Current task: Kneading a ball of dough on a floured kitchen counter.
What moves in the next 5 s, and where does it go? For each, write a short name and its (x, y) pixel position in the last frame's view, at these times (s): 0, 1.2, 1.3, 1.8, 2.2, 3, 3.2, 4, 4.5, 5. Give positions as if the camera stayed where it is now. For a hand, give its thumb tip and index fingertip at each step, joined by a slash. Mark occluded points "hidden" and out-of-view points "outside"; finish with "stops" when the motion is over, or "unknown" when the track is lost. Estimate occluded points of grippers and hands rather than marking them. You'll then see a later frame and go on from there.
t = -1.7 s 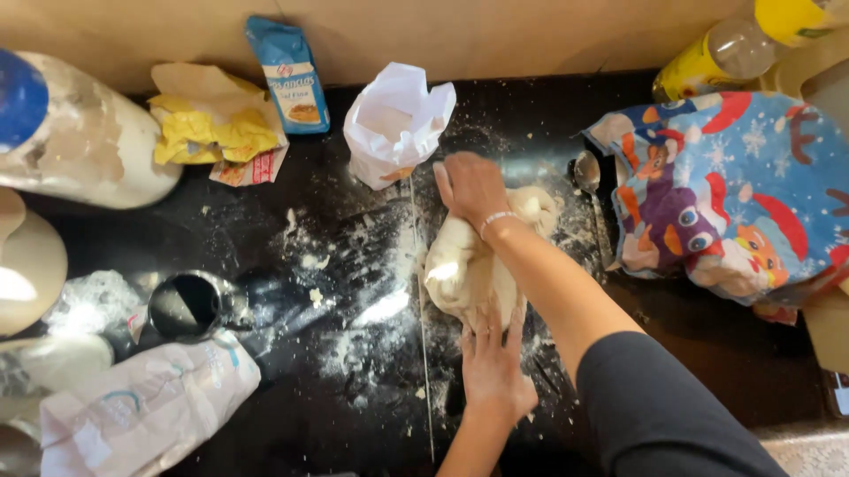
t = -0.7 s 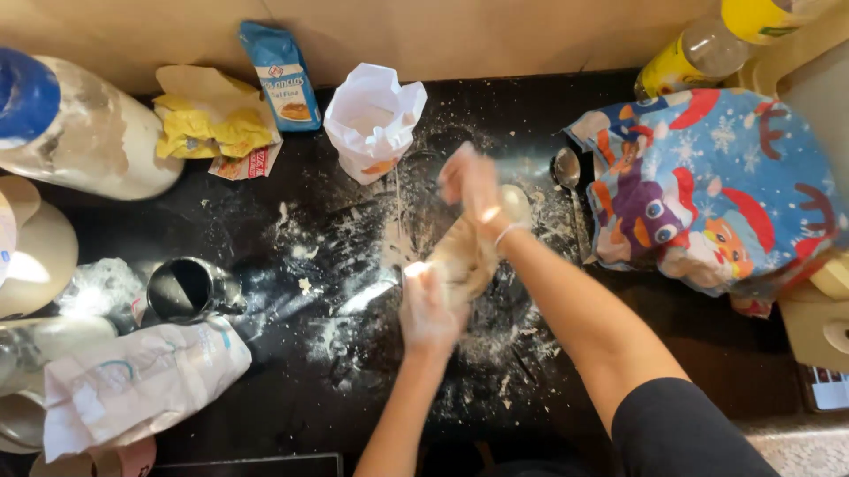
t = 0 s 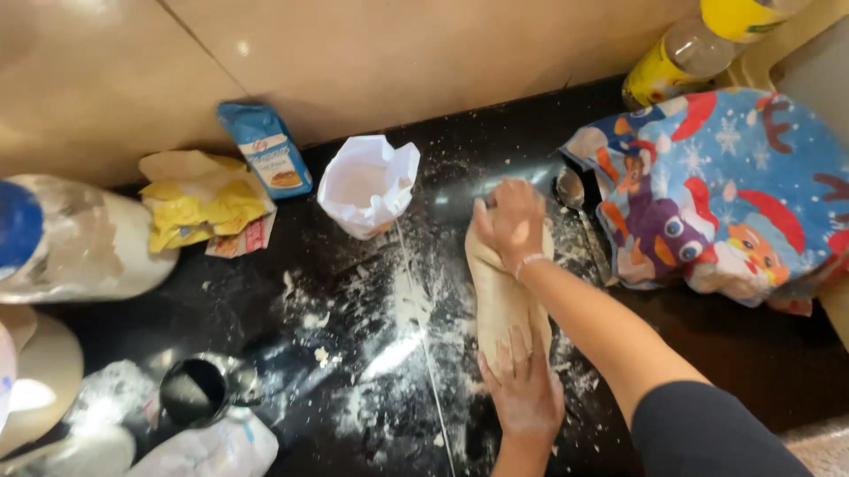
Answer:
ball of pale dough: (508, 291) (502, 275) (499, 261) (512, 301) (499, 296) (511, 320) (518, 329) (499, 294) (511, 315) (494, 277)
left hand: (554, 376)/(537, 327) (559, 372)/(532, 317) (561, 375)/(532, 316) (558, 373)/(531, 315) (550, 400)/(524, 338) (548, 392)/(522, 344) (545, 399)/(517, 350) (547, 391)/(513, 337) (544, 416)/(507, 361) (539, 397)/(511, 344)
right hand: (481, 204)/(494, 209) (474, 175)/(482, 181) (467, 145)/(478, 154) (464, 287)/(492, 300) (461, 255)/(473, 257) (459, 328)/(479, 316) (476, 331)/(501, 334) (443, 209)/(456, 237) (467, 304)/(486, 302) (439, 168)/(456, 179)

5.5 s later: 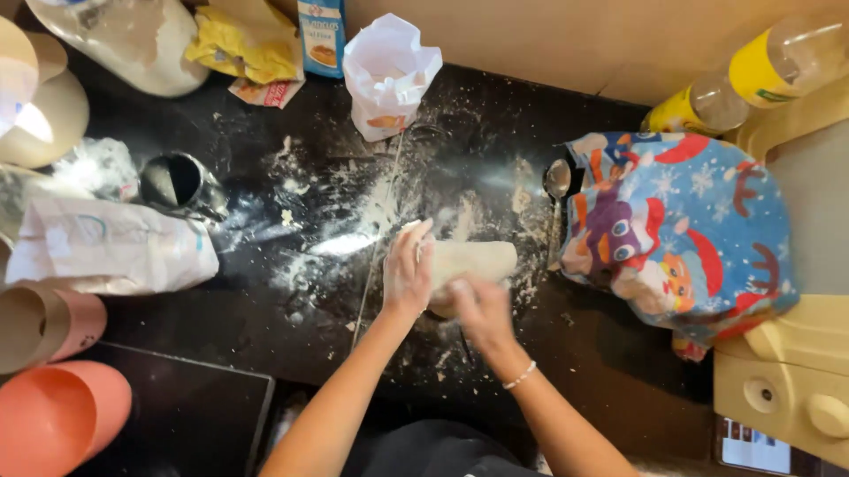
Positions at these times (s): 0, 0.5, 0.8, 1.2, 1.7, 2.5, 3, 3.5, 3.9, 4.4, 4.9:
ball of pale dough: (458, 272) (448, 292) (454, 232) (459, 246) (436, 287) (456, 260) (454, 262) (474, 216) (462, 289) (464, 248) (474, 248)
left hand: (432, 243)/(432, 229) (452, 300)/(443, 271) (468, 203)/(458, 199) (470, 206)/(464, 213) (469, 282)/(452, 287) (503, 195)/(483, 227) (477, 249)/(468, 252) (495, 155)/(477, 162) (470, 273)/(469, 260) (484, 221)/(480, 211) (486, 180)/(477, 206)
right hand: (455, 284)/(451, 294) (455, 302)/(462, 314) (488, 197)/(489, 195) (487, 201)/(488, 225) (470, 299)/(475, 312) (505, 239)/(501, 238) (468, 255)/(471, 234) (499, 165)/(496, 172) (467, 270)/(456, 261) (493, 225)/(486, 217) (507, 195)/(494, 218)

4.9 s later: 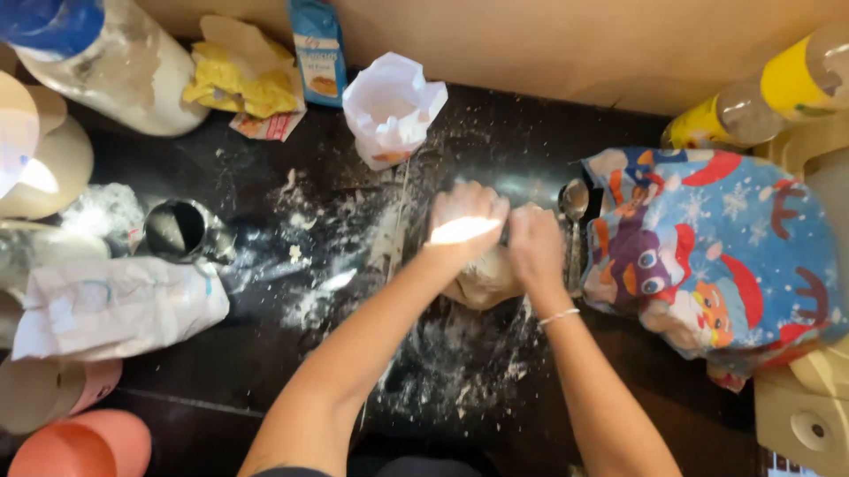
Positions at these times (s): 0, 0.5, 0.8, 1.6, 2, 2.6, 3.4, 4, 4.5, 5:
ball of pale dough: (482, 268) (467, 280) (484, 233) (460, 310) (469, 240) (467, 276) (487, 223) (454, 314) (480, 244) (476, 255)
left hand: (491, 197)/(483, 225) (483, 266)/(479, 253) (499, 187)/(490, 185) (476, 339)/(461, 336) (498, 216)/(484, 226) (510, 228)/(491, 258) (524, 185)/(511, 182) (488, 324)/(475, 328) (514, 216)/(499, 222) (521, 191)/(492, 209)
right hand: (514, 211)/(501, 235) (487, 276)/(485, 262) (514, 193)/(509, 201) (474, 346)/(466, 326) (509, 217)/(506, 223) (519, 242)/(506, 236) (533, 197)/(529, 192) (484, 324)/(477, 306) (534, 223)/(525, 215) (521, 269)/(515, 266)

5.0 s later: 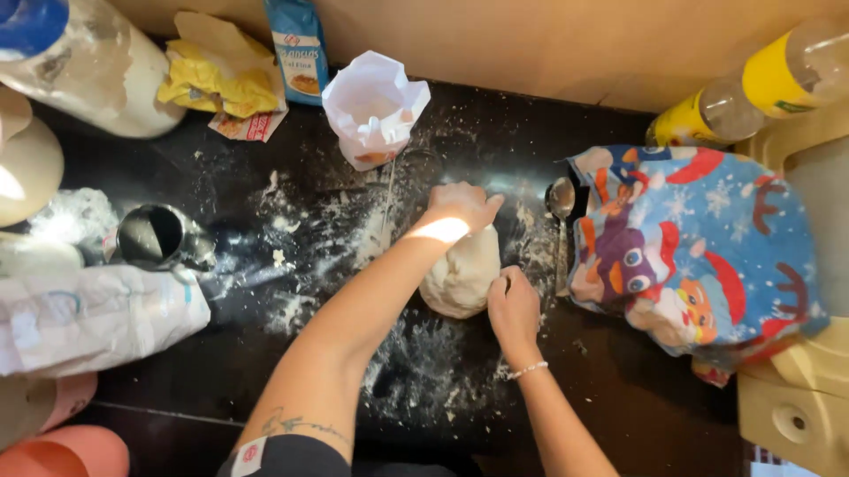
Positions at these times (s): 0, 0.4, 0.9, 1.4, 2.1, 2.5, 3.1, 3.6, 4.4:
ball of pale dough: (460, 265) (456, 282) (467, 250) (457, 284) (472, 239) (460, 272) (480, 236) (459, 246) (433, 298)
left hand: (503, 201)/(475, 219) (479, 247)/(469, 257) (500, 170)/(484, 170) (470, 259)/(466, 281) (508, 162)/(495, 157) (518, 266)/(480, 257) (521, 199)/(503, 189) (484, 147)/(492, 155) (467, 306)/(458, 315)
right hand: (505, 278)/(500, 275) (451, 329)/(502, 292) (465, 319)/(497, 292) (461, 326)/(491, 310) (487, 335)/(491, 325) (464, 321)/(480, 302) (473, 343)/(500, 293) (466, 299)/(498, 269) (460, 322)/(449, 287)

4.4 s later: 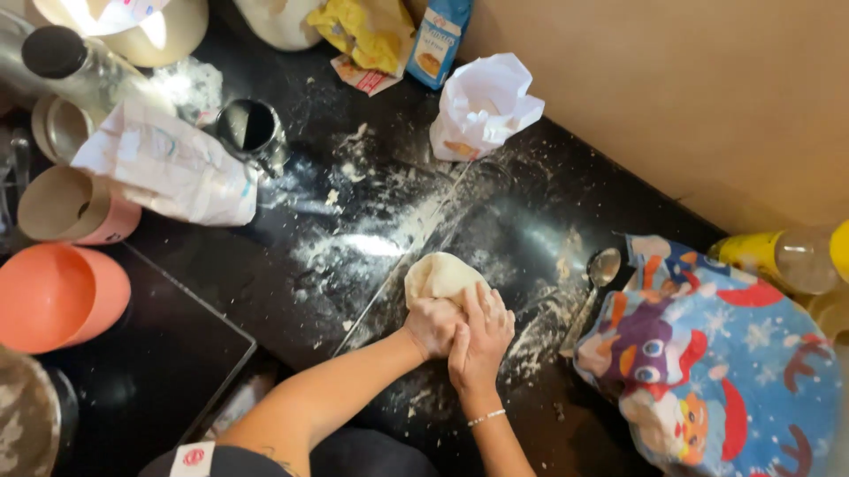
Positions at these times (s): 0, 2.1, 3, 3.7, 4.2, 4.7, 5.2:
ball of pale dough: (447, 291) (442, 326) (466, 306) (479, 266) (456, 322) (485, 268) (472, 290)
left hand: (473, 314)/(460, 319) (454, 330)/(447, 326) (479, 276)/(468, 280) (493, 228)/(490, 222) (464, 320)/(444, 320) (505, 234)/(491, 239) (478, 292)/(465, 292)
right hand: (463, 321)/(468, 286) (463, 348)/(480, 351) (500, 285)/(499, 301) (510, 242)/(508, 250) (466, 331)/(473, 349) (516, 247)/(517, 258) (483, 304)/(491, 320)

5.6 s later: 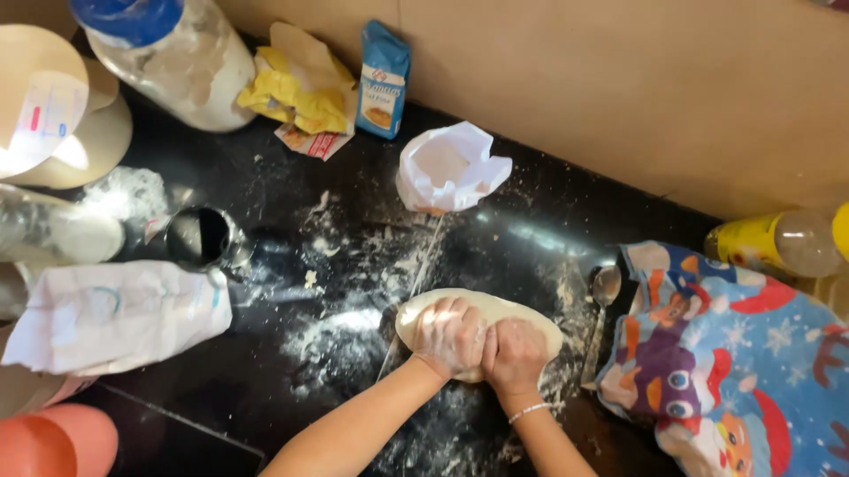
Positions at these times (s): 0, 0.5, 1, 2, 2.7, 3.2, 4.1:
ball of pale dough: (479, 329) (490, 290) (467, 347) (475, 313) (495, 298) (465, 368) (480, 376)
left hand: (483, 321)/(472, 325) (456, 250)/(443, 239) (454, 383)/(433, 372) (488, 405)/(495, 350) (482, 419)/(499, 360) (478, 438)/(486, 392) (469, 325)/(467, 317)
right hand: (493, 326)/(500, 343) (554, 248)/(556, 256) (462, 331)/(474, 360) (469, 264)/(488, 294) (495, 217)/(513, 226) (442, 378)/(474, 371) (456, 399)/(460, 403)

